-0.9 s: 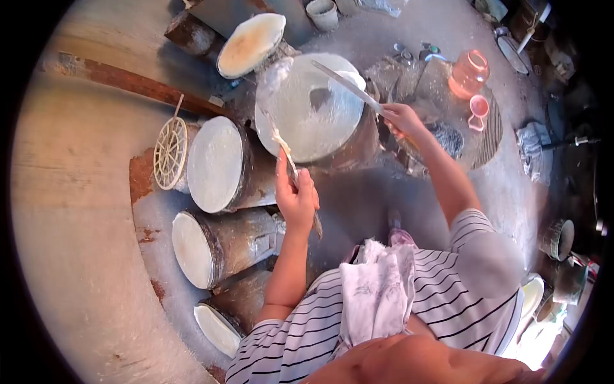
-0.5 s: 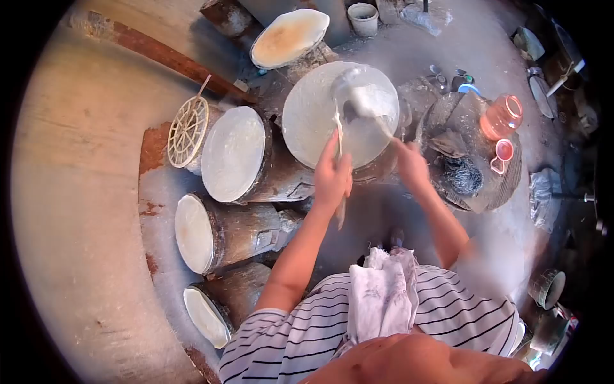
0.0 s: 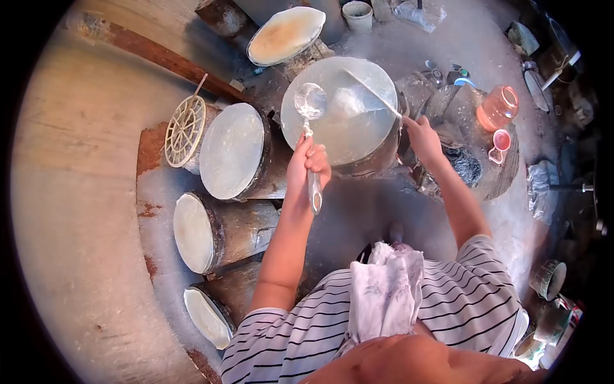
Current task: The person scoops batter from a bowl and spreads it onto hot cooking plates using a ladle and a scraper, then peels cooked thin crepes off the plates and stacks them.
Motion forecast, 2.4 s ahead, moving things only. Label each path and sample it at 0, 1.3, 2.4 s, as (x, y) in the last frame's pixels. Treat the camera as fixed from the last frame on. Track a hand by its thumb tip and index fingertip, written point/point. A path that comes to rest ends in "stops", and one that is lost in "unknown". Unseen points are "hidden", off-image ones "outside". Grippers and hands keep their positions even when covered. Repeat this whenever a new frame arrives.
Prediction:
long-handled metal ladle: (308, 134) (207, 144) outside
long thin flat scraper: (381, 100) (314, 28) hidden
left hand: (310, 138)/(309, 133) (203, 147)/(202, 159) outside
right hand: (410, 129)/(405, 118) (315, 59)/(325, 60) (255, 147)/(255, 143)

